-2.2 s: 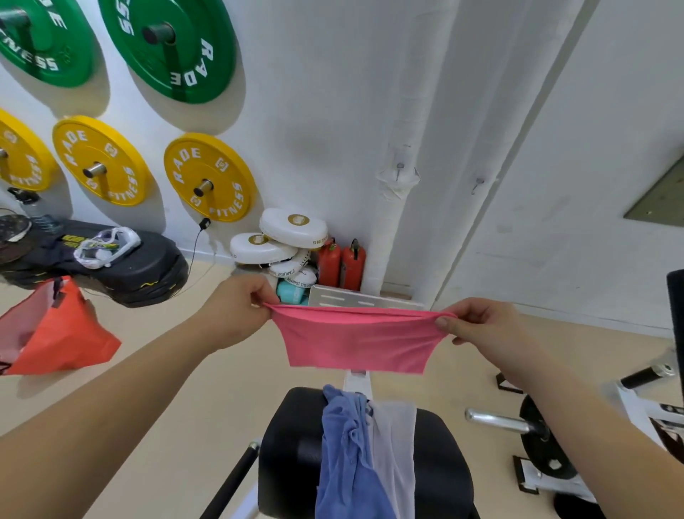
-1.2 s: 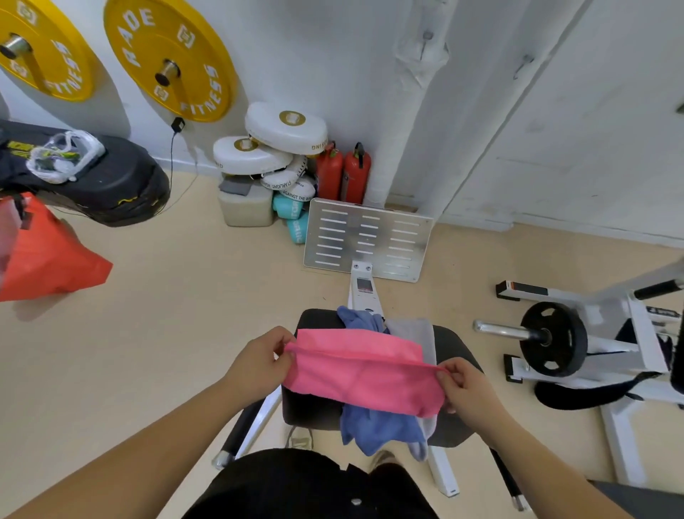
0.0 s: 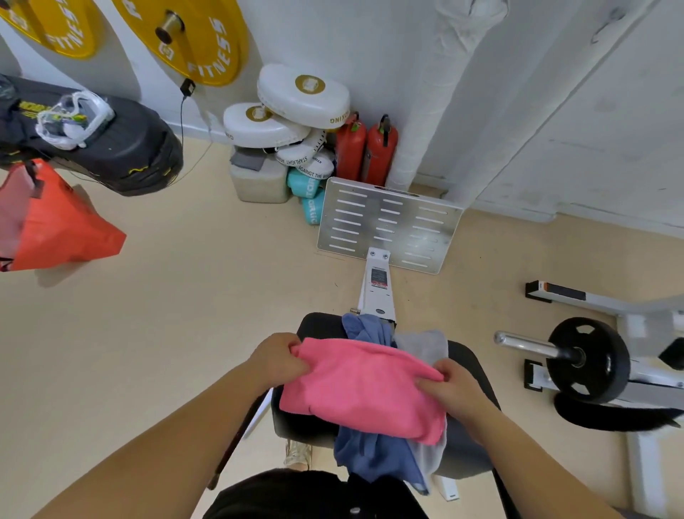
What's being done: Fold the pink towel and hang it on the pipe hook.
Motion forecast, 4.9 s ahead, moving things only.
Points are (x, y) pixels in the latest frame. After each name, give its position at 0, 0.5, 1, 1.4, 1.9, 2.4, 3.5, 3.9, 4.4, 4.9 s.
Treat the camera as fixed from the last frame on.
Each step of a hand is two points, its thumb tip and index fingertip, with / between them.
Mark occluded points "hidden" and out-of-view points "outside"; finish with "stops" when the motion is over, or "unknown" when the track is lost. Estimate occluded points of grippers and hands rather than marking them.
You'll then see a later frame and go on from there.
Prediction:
pink towel: (366, 387) (336, 396) (315, 399) (317, 382) (326, 391) (327, 390) (343, 399) (275, 416) (227, 404) (51, 208)
left hand: (301, 368)/(297, 362) (269, 353)/(264, 362) (277, 367)/(275, 367) (355, 383)/(353, 373) (301, 391)/(293, 376) (311, 386)/(309, 378) (337, 419)/(340, 382) (251, 449)/(234, 406) (174, 415)/(167, 380) outside
right hand: (421, 385)/(431, 387) (411, 387)/(420, 377) (369, 397)/(359, 379) (373, 405)/(357, 380) (336, 402)/(347, 363) (327, 409)/(338, 360) (335, 432)/(333, 360) (305, 431)/(316, 388) (290, 393)/(287, 365) (126, 213)/(124, 181)

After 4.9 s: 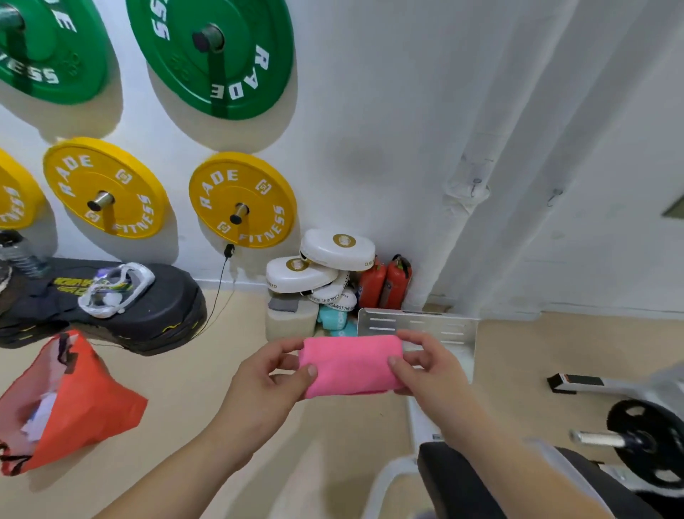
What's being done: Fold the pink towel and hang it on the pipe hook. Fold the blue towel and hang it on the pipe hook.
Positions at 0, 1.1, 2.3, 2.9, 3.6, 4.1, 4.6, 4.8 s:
pink towel: (352, 365) (488, 99) (566, 7) (569, 9) outside stops
left hand: (313, 371)/(316, 344) (460, 68)/(462, 57) outside outside (529, 8)/outside (448, 169)/(458, 163) (422, 302)/(435, 302) (437, 367)/(452, 366)
right hand: (392, 360)/(392, 336) (517, 69)/(526, 54) outside outside outside (484, 159)/(482, 165) (470, 325)/(459, 332) (502, 407)/(489, 421)

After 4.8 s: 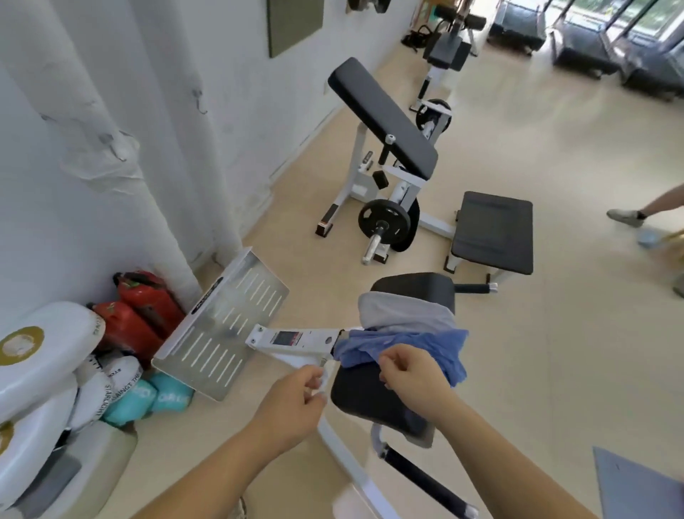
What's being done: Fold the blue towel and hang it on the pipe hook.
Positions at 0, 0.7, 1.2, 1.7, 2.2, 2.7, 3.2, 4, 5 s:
blue towel with embossed lettering: (411, 350) (421, 335) (425, 343) (495, 357) (555, 388) (552, 387) (641, 270) (613, 385) (454, 357)
left hand: (322, 391)/(325, 369) (408, 350)/(402, 340) (401, 346)/(404, 346) (483, 349)/(491, 347) (530, 454)/(544, 445) (516, 440)/(527, 439) outside (623, 470)/(630, 465) (393, 416)/(396, 410)
right hand: (387, 361)/(391, 379) (433, 332)/(430, 340) (445, 337)/(435, 338) (475, 353)/(483, 354) (544, 312)/(547, 322) (527, 302)/(537, 312) (643, 185)/(662, 190) (600, 332)/(609, 336) (419, 294)/(422, 302)

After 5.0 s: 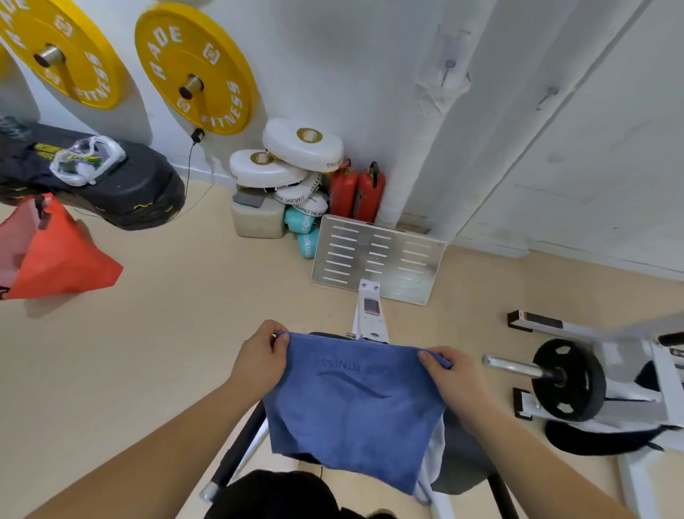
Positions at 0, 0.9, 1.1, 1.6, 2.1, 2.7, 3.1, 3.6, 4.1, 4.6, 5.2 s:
blue towel with embossed lettering: (355, 407) (346, 392) (345, 385) (346, 371) (351, 402) (349, 400) (352, 394) (365, 405) (423, 376) (379, 464) (386, 471)
left hand: (280, 335)/(286, 340) (296, 345)/(297, 352) (297, 337)/(298, 340) (279, 324)/(282, 322) (304, 348)/(308, 357) (318, 344)/(322, 349) (314, 351)/(317, 350) (285, 343)/(292, 340) (282, 369)/(292, 359) (264, 504)/(284, 512) outside
right hand: (425, 353)/(415, 359) (384, 349)/(386, 355) (382, 343)/(385, 344) (410, 339)/(414, 335) (415, 381)/(411, 383) (409, 363)/(417, 370) (423, 374)/(414, 369) (445, 373)/(458, 379) (542, 402)/(560, 411) (469, 518)/outside outside/(478, 516)

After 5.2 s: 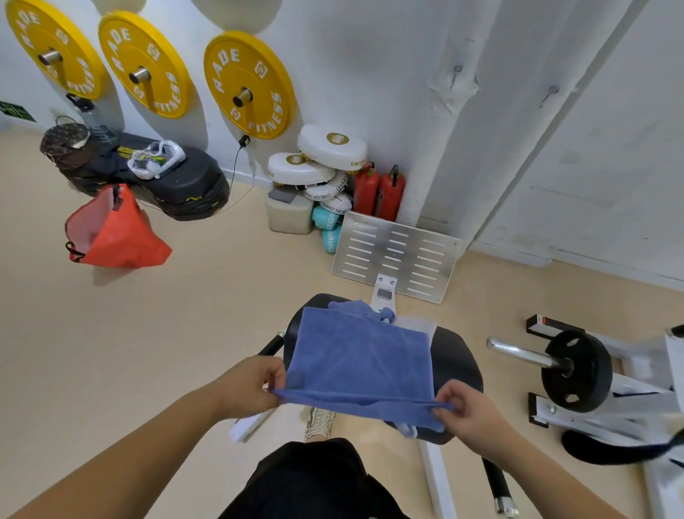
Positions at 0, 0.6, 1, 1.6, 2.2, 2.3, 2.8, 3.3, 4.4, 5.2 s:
blue towel with embossed lettering: (363, 366) (365, 340) (366, 345) (354, 332) (323, 319) (335, 320) (341, 326) (342, 329) (344, 321) (369, 332)
left hand: (276, 401)/(274, 394) (301, 302)/(308, 302) (311, 310)/(311, 305) (299, 300)/(299, 307) (285, 277)/(281, 285) (307, 284)/(301, 290) (367, 320)/(364, 320) (323, 319)/(315, 311) (343, 309)/(342, 295) (377, 332)/(361, 321)
right hand: (435, 414)/(441, 412) (426, 326)/(428, 327) (417, 332)/(420, 334) (406, 330)/(409, 332) (367, 307)/(364, 292) (381, 302)/(381, 298) (378, 337)/(371, 323) (362, 319)/(368, 331) (340, 330)/(347, 306) (388, 339)/(384, 327)

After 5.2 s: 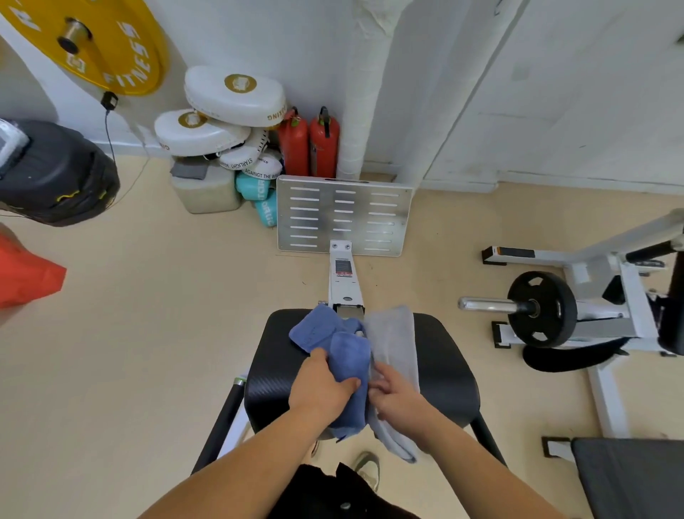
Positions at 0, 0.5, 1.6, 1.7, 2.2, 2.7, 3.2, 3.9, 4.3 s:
blue towel with embossed lettering: (348, 380) (361, 474) outside outside outside outside outside outside outside
left hand: (358, 377)/(334, 362) (349, 495)/(348, 463) outside outside outside outside outside outside outside
right hand: (374, 392)/(364, 369) (363, 502)/(358, 458) outside outside outside outside outside outside outside

